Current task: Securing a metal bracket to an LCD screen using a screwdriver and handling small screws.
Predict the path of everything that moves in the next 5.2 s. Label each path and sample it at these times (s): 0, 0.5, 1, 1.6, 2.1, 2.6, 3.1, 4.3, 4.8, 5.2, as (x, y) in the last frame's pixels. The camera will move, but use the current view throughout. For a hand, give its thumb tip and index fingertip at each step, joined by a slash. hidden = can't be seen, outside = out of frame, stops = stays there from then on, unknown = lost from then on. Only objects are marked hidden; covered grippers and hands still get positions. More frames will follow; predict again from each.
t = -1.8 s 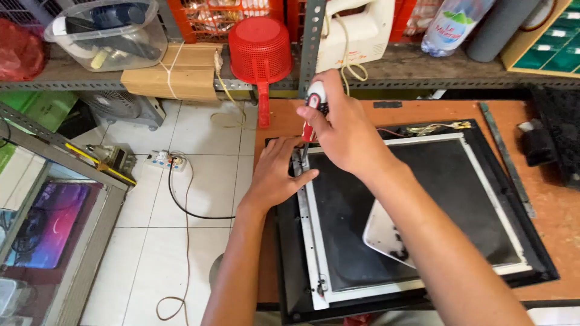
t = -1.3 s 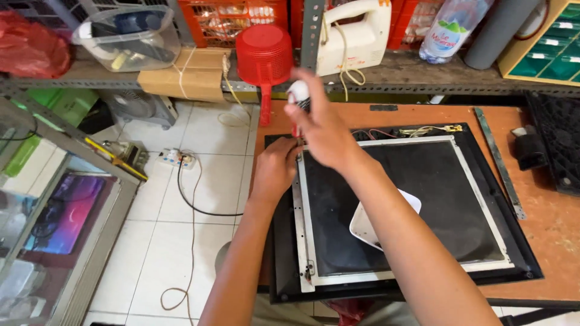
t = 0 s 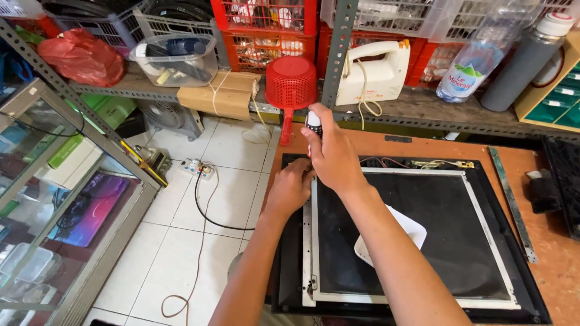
red and white screwdriver: (313, 136) (314, 133) (313, 123) (318, 122) (317, 127) (315, 132) (313, 137) (314, 138) (430, 82) outside
right hand: (306, 128)/(311, 109) (308, 127)/(313, 107) (306, 121)/(309, 101) (307, 119)/(312, 104) (310, 117)/(315, 99) (311, 115)/(315, 96) (309, 129)/(311, 109) (308, 133)/(327, 116) (463, 69)/(498, 53) outside

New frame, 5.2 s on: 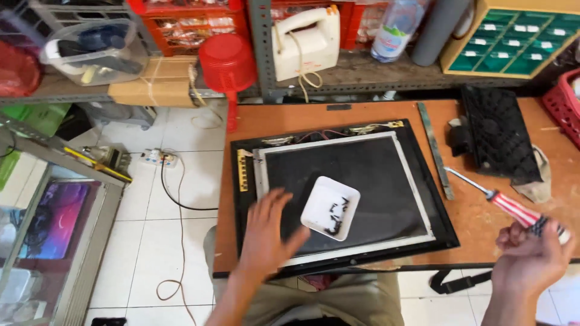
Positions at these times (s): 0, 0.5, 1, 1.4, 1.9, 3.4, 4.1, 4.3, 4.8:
red and white screwdriver: (509, 206) (469, 215) (488, 225) (486, 191) (467, 190) (473, 180) (480, 182) stops
LCD screen in black casing: (340, 197) (336, 195) (323, 184) stops
left hand: (306, 226)/(290, 196) (276, 272)/(280, 220) (243, 250)/(261, 207) (265, 248)/(264, 240) (259, 251)/(262, 241) (267, 246)/(271, 244) (269, 245)/(270, 242) (333, 283)/(340, 269) (380, 272)/(382, 268)
right hand: (548, 220)/(539, 222) (490, 235)/(497, 237) (479, 247)/(481, 236) (459, 196)/(471, 197) (452, 199)/(460, 198) (457, 193)/(467, 194) (462, 194)/(472, 198) stops

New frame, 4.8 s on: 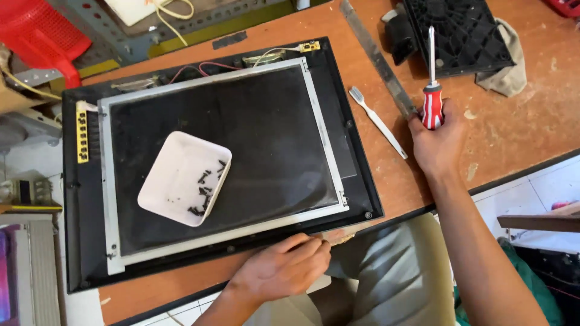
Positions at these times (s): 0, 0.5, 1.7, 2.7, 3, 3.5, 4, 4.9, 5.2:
red and white screwdriver: (432, 94) (430, 93) (438, 96) (441, 98) (441, 97) (442, 102) (499, 116) (413, 192) (412, 188)
long flat metal bracket: (379, 60) (379, 63) (382, 62) (383, 64) (382, 63) (384, 68) (395, 82) (326, 117) (337, 123)
left hand: (321, 264)/(326, 254) (321, 259)/(322, 252) (324, 262)/(324, 255) (325, 262)/(324, 258) (324, 260)/(322, 258) (324, 267)/(324, 256) (318, 256)/(308, 255) (326, 155)/(322, 125) (336, 160)/(335, 132)
right hand: (415, 118)/(427, 122) (414, 120)/(425, 122) (417, 118)/(427, 119) (421, 116)/(429, 116) (419, 117)/(427, 117) (421, 116)/(428, 118) (435, 130)/(459, 134) (370, 210)/(375, 211) (367, 217)/(383, 214)

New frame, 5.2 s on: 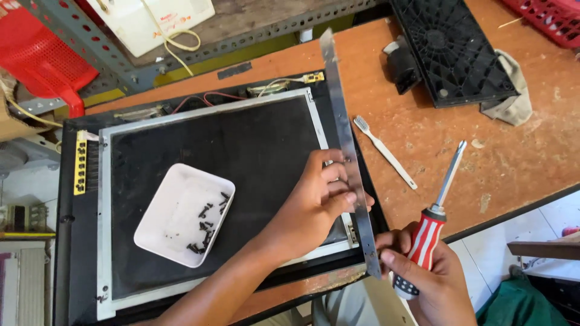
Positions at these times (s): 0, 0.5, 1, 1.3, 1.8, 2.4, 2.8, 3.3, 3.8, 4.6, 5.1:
red and white screwdriver: (431, 222) (388, 239) (433, 238) (433, 237) (444, 190) (416, 206) (416, 205) (418, 205) (419, 206) (412, 227) (370, 231)
long flat metal bracket: (349, 154) (339, 158) (345, 170) (345, 169) (345, 171) (342, 162) stops
LCD screen in black casing: (220, 199) (220, 199) (220, 199) (220, 199) (220, 199) (220, 199) (220, 199) (220, 199) (220, 199) (228, 190) (227, 191)
left hand: (350, 193)/(348, 164) (350, 201)/(343, 165) (359, 231)/(358, 215) (374, 269)/(367, 237) (376, 264)/(368, 237) (362, 248)/(367, 222) (366, 251)/(366, 213) (370, 246)/(374, 211) (358, 251)/(358, 221) (357, 251)/(349, 232) (354, 259)/(354, 228)
right hand: (383, 254)/(400, 250) (369, 243)/(380, 234) (393, 247)/(403, 243) (396, 248)/(405, 236) (421, 201)/(429, 207) (392, 227)/(395, 216) (394, 224)/(394, 216) (397, 222)/(396, 215) (398, 220)/(401, 220) (388, 241)/(392, 235) (374, 245)/(381, 243)

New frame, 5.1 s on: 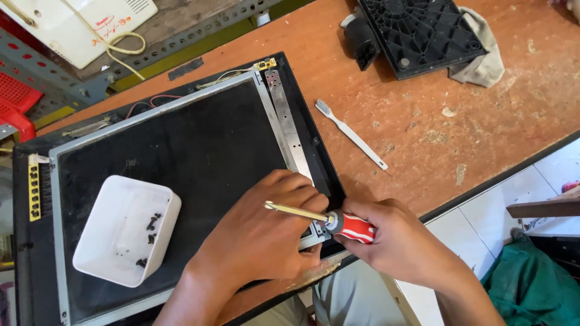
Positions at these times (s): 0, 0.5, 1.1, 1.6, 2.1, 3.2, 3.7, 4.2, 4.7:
red and white screwdriver: (335, 222) (331, 197) (330, 198) (328, 201) (313, 92) (268, 72) (274, 68) (265, 74) (264, 73)
long flat metal bracket: (295, 152) (294, 154) (291, 154) (291, 155) (290, 158) (285, 156) stops
left hand: (317, 254)/(312, 222) (318, 254)/(306, 223) (312, 251)/(305, 226) (313, 250)/(307, 225) (308, 252)/(303, 226) (310, 247)/(305, 230) stops
right hand: (341, 236)/(347, 233) (339, 235)/(334, 225) (336, 234)/(323, 218) (332, 241)/(343, 220) (303, 143)/(305, 113) (290, 124)/(287, 114) (281, 121)/(279, 107) (282, 130)/(279, 112) (286, 123)/(281, 112)

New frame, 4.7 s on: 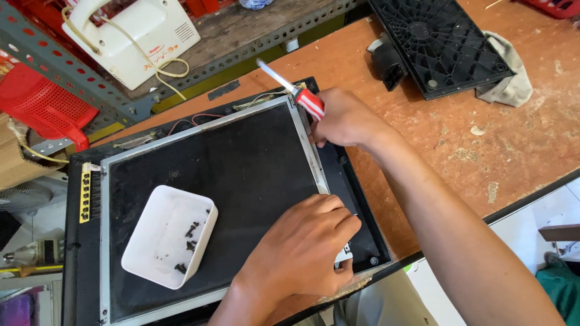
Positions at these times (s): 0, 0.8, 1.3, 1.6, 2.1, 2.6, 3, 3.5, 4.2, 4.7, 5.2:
red and white screwdriver: (301, 94) (357, 107) (365, 228) (349, 226) (355, 229) (365, 240) (355, 242) (350, 226) (347, 218) (344, 222) (389, 156)
long flat metal bracket: (318, 172) (318, 172) (321, 171) (320, 170) (325, 173) (328, 173) stops
LCD screen in black casing: (214, 210) (217, 208) (228, 203) stops
left hand: (344, 260)/(339, 243) (344, 262)/(337, 242) (343, 269)/(348, 235) (342, 266)/(353, 236) (339, 269)/(355, 235) (338, 269)/(355, 233) (338, 270)/(356, 236) (339, 270)/(351, 233) (340, 267)/(353, 232) (336, 272)/(338, 198) (330, 234)/(322, 188)
right hand: (319, 140)/(315, 130) (347, 142)/(358, 139) (354, 268)/(371, 238) (350, 263)/(373, 236) (356, 260)/(373, 235) (360, 258)/(377, 243) (358, 259)/(373, 244) (358, 249)/(371, 242) (363, 249)/(372, 245) (359, 252)/(365, 241) (364, 182)/(385, 191)

